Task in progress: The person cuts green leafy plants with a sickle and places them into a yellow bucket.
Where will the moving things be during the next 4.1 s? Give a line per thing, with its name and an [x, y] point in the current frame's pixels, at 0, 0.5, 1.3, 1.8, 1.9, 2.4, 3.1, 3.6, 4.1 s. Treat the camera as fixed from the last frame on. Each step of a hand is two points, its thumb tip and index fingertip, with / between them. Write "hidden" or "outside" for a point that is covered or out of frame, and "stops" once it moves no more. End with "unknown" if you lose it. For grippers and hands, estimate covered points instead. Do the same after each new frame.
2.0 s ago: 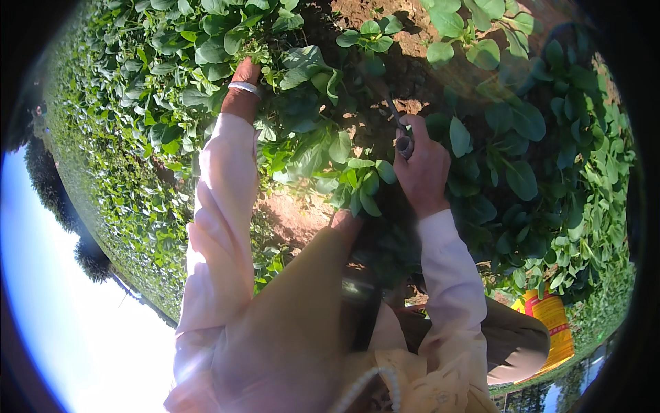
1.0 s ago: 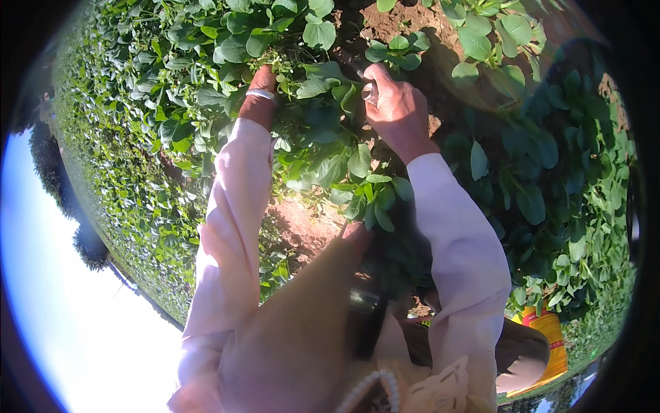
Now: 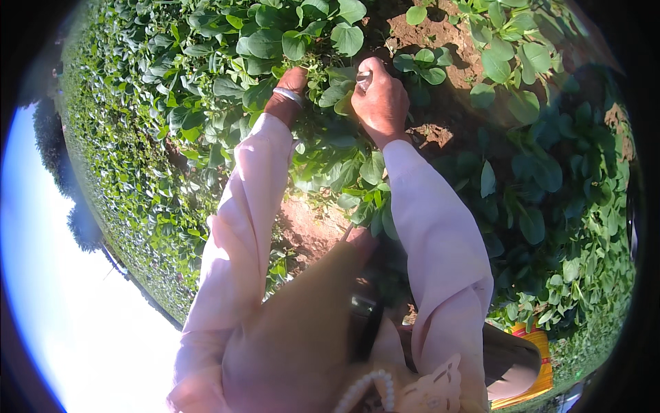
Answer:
small metal sickle: [362, 77] [382, 73] [393, 33] [393, 69] [387, 70] [388, 104] [387, 104] [394, 124] [389, 127]
bunch of green leafy plants: [315, 74] [310, 69] [367, 64] [370, 80] [364, 82] [364, 117] [361, 90] [366, 127] [351, 107]
left hand: [316, 63]/[323, 63] [293, 53]/[308, 53] [349, 84]/[352, 56] [346, 83]/[354, 58] [346, 88]/[349, 59] [345, 137]/[355, 115] [349, 106]/[338, 85] [350, 138]/[350, 107] [338, 113]/[328, 103]
right hand: [372, 90]/[377, 78] [370, 75]/[374, 69] [394, 45]/[398, 40] [413, 95]/[409, 80] [401, 89]/[396, 76] [404, 126]/[404, 111] [385, 117]/[387, 100] [406, 144]/[405, 131] [393, 138]/[393, 126]

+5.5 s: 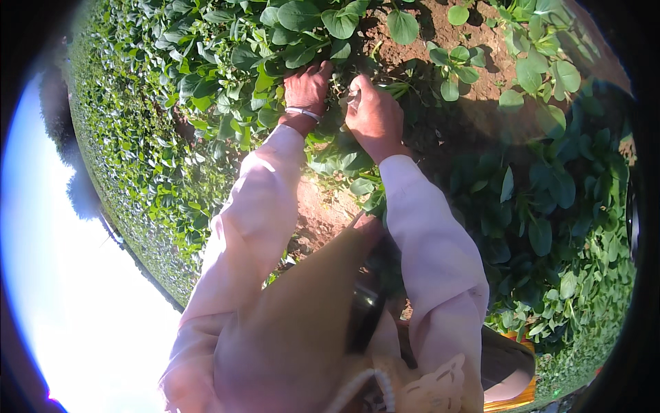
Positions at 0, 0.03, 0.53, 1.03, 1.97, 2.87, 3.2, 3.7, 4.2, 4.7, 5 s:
small metal sickle: [353, 97] [354, 99] [366, 118] [351, 117] [541, 298] [511, 354] [517, 311] [451, 171] [443, 111] [414, 141] [403, 141]
bunch of green leafy plants: [338, 88] [338, 91] [341, 120] [332, 106] [490, 19] hidden hidden hidden hidden hidden hidden
left hand: [318, 87]/[326, 72] [317, 89]/[326, 72] [325, 134]/[325, 101] [313, 115]/[318, 90] outside unknown
right hand: [356, 106]/[361, 93] [353, 103]/[359, 90] [374, 134]/[376, 117] [352, 129]/[359, 113] [519, 310]/[524, 307] [509, 358]/[513, 351] [500, 326]/[505, 317] [452, 194]/[463, 188] [444, 122]/[452, 121] [424, 155]/[429, 147] [413, 157]/[417, 148]

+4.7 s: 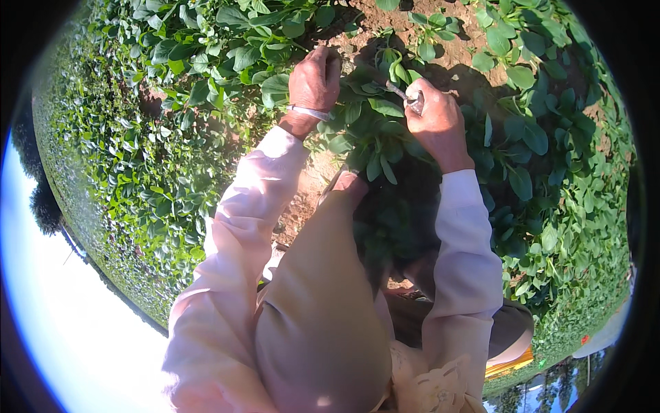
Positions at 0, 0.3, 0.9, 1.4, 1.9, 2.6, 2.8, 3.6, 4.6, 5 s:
small metal sickle: [400, 94] [389, 94] [361, 104] [350, 93] [321, 93] [374, 98] [379, 117] [393, 130] [407, 153] [386, 157]
bunch of green leafy plants: hidden hidden hidden hidden hidden [310, 73] [321, 105] [329, 88] [333, 94] [322, 106]
left hand: [347, 66]/[342, 61] [345, 71]/[337, 63] [308, 70]/[300, 67] [288, 69]/[284, 65] [292, 68]/[281, 64] [304, 80]/[306, 74] [312, 121]/[318, 109] [332, 92]/[326, 82] [336, 99]/[335, 83] [349, 110]/[339, 103]
right hand: [410, 108]/[414, 100] [398, 109]/[403, 100] [366, 113]/[373, 104] [360, 104]/[363, 96] [322, 97]/[329, 88] [374, 111]/[380, 99] [392, 126]/[394, 118] [395, 137]/[397, 121] [408, 164]/[414, 158] [391, 162]/[394, 155]

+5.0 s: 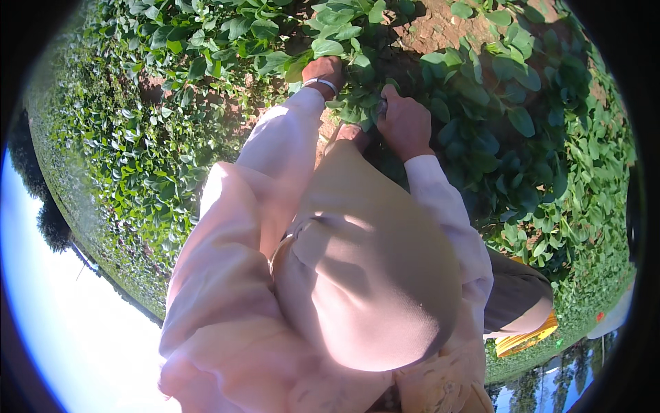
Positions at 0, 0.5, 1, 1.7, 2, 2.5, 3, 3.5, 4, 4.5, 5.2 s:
small metal sickle: [382, 104] [402, 102] [382, 99] [393, 79] [410, 97] [400, 81] [390, 88] [398, 70] [409, 89] [362, 108] [351, 123]
bunch of green leafy plants: [313, 67] [301, 83] [312, 90] [327, 90] [327, 85] [328, 78] [292, 95] [309, 66] [324, 44] [294, 89] [272, 100]
left hand: [341, 72]/[331, 67] [314, 72]/[311, 63] [320, 94]/[316, 75] [337, 84]/[334, 78] [345, 80]/[333, 73] [342, 79]/[333, 79] [303, 104]/[305, 90] [346, 66]/[330, 61] [339, 54]/[332, 52] [308, 105]/[300, 99] [292, 122]/[283, 116]
right hand: [387, 109]/[389, 101] [400, 106]/[406, 105] [387, 104]/[392, 101] [398, 85]/[402, 81] [403, 96]/[407, 91] [394, 83]/[398, 79] [388, 88]/[393, 83] [401, 74]/[404, 73] [409, 95]/[415, 90] [375, 120]/[379, 112] [365, 131]/[369, 121]

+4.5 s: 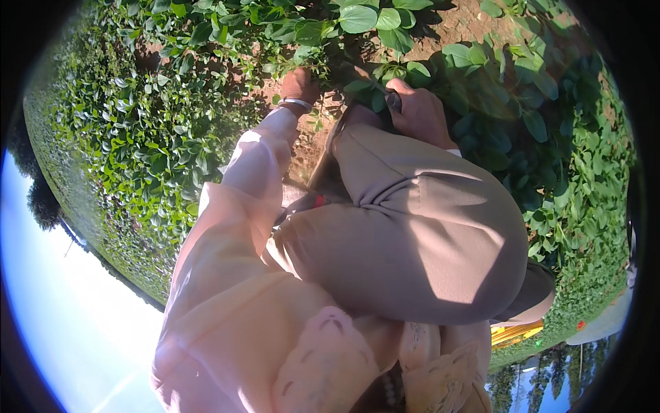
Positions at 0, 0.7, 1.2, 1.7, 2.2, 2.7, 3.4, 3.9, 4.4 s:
small metal sickle: [382, 90] [367, 104] [356, 97] [330, 67] [321, 62] [341, 58] [342, 46] [322, 44] [327, 15]
bunch of green leafy plants: [307, 62] [282, 71] [310, 78] [262, 56] [267, 40] [272, 46] [289, 50] [273, 52] [266, 56]
left hand: [321, 80]/[313, 73] [301, 96]/[292, 89] [322, 95]/[311, 86] [276, 72]/[265, 70] [278, 48]/[269, 45] [282, 57]/[270, 54] [287, 43]/[283, 39] [276, 44]/[273, 40] [266, 51]/[266, 48]
right hand: [394, 104]/[399, 97] [381, 114]/[387, 105] [364, 105]/[363, 95] [343, 79]/[339, 68] [323, 67]/[328, 64] [348, 67]/[349, 56] [337, 51]/[339, 43] [319, 51]/[323, 42] [335, 23]/[338, 23]

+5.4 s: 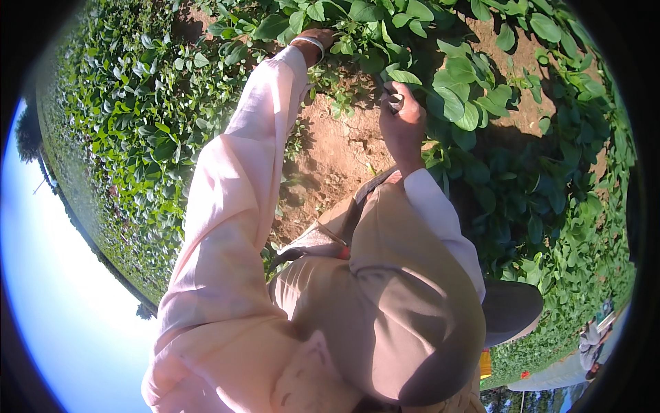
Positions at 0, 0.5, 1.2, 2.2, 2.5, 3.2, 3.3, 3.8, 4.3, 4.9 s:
small metal sickle: [390, 95] [401, 103] [394, 119] [379, 122] [409, 130] [442, 104] [435, 106] [434, 111] [415, 101] [438, 108]
bunch of green leafy plants: [335, 70] [345, 69] [338, 83] [347, 90] [335, 87] [376, 36] [367, 33] [362, 61] [380, 60] [315, 77]
left hand: [332, 40]/[330, 38] [337, 51]/[332, 41] [336, 71]/[351, 55] [335, 106]/[336, 86] [329, 97]/[332, 78] [364, 37]/[360, 28] [359, 33]/[356, 26] [348, 62]/[341, 56] [368, 69]/[365, 61] [314, 81]/[315, 72]
right hand: [384, 102]/[388, 88] [399, 108]/[400, 94] [395, 133]/[396, 114] [381, 127]/[381, 115] [413, 141]/[414, 130] [441, 115]/[447, 109] [436, 120]/[441, 109] [429, 115]/[434, 102] [412, 103]/[418, 93] [439, 119]/[443, 114]

